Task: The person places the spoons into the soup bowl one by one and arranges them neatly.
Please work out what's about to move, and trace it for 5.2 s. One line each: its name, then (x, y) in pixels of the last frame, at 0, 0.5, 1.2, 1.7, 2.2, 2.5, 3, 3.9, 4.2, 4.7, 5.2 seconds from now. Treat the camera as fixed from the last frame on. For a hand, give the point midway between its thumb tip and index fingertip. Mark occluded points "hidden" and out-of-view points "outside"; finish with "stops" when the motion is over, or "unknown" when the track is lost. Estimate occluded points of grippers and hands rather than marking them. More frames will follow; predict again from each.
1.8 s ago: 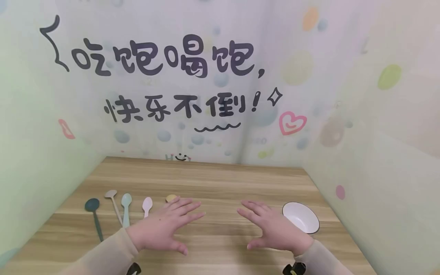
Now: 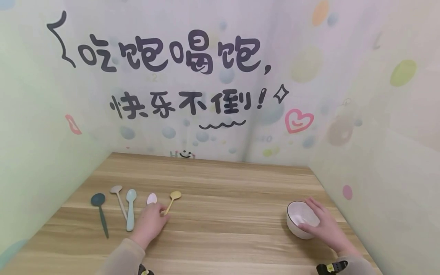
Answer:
white bowl with dark rim: (304, 219) (304, 219) (307, 220) (305, 219) (295, 217) (285, 217) (271, 215) (241, 214) (235, 215) (229, 216) (224, 217)
right hand: (300, 212) (307, 215) (312, 220) (311, 220) (302, 218) (292, 216) (277, 214) (249, 213) (242, 213) (236, 214) (231, 216)

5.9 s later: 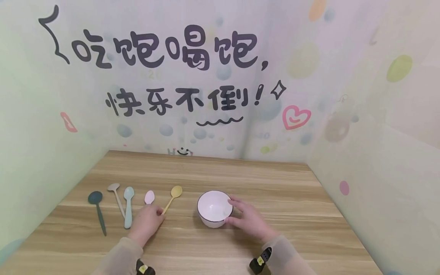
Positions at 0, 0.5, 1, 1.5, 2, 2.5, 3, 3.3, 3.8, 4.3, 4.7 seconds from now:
yellow long-handled spoon: (170, 202) (170, 202) (173, 203) (175, 206) (175, 205) (177, 201) (181, 199) (186, 197) (193, 198) (195, 199) (197, 199)
left hand: (163, 214) (163, 215) (162, 214) (163, 216) (164, 215) (165, 211) (166, 206) (171, 201) (179, 199) (182, 199) (184, 198)

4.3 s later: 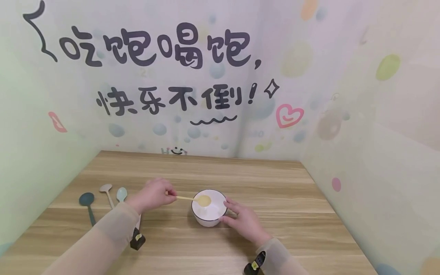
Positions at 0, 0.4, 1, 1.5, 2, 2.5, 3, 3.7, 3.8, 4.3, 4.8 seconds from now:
yellow long-handled spoon: (189, 199) (191, 199) (195, 201) (198, 203) (201, 204) (201, 204) (202, 204) (201, 201) stops
left hand: (176, 199) (178, 197) (184, 198) (187, 198) (189, 198) (189, 197) (191, 194) (188, 187) (187, 187) (172, 183) (149, 185)

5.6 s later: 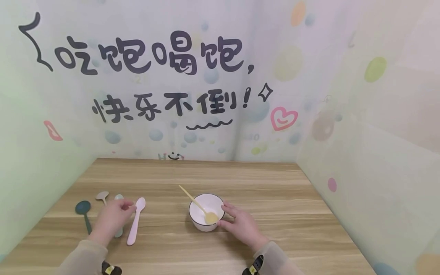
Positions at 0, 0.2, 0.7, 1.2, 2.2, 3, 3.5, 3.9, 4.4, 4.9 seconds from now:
pink plastic spoon: (135, 221) (135, 221) (135, 221) (136, 219) (141, 217) (144, 215) (145, 215) (145, 215) (145, 212) (150, 211)
left hand: (134, 205) (134, 208) (136, 213) (137, 220) (143, 216) stops

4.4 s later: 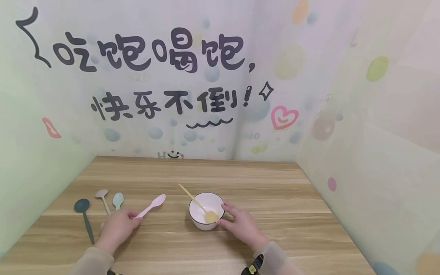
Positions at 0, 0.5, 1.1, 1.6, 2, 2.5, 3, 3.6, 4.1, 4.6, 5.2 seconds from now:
pink plastic spoon: (145, 212) (150, 211) (161, 206) (168, 205) (170, 203) (177, 199) (183, 199) (189, 203) (195, 206) (197, 207) (199, 208)
left hand: (141, 217) (142, 217) (155, 212) (163, 209) (163, 206) (170, 201) (175, 200) (179, 202) (187, 203) (191, 205) (192, 205)

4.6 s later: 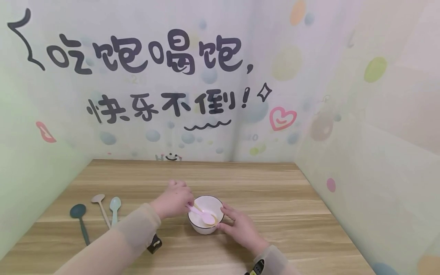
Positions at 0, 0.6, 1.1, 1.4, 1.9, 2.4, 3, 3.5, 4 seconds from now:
left hand: (189, 208) (191, 208) (190, 208) (191, 207) (194, 203) (195, 201) (192, 198) (175, 197) (156, 196)

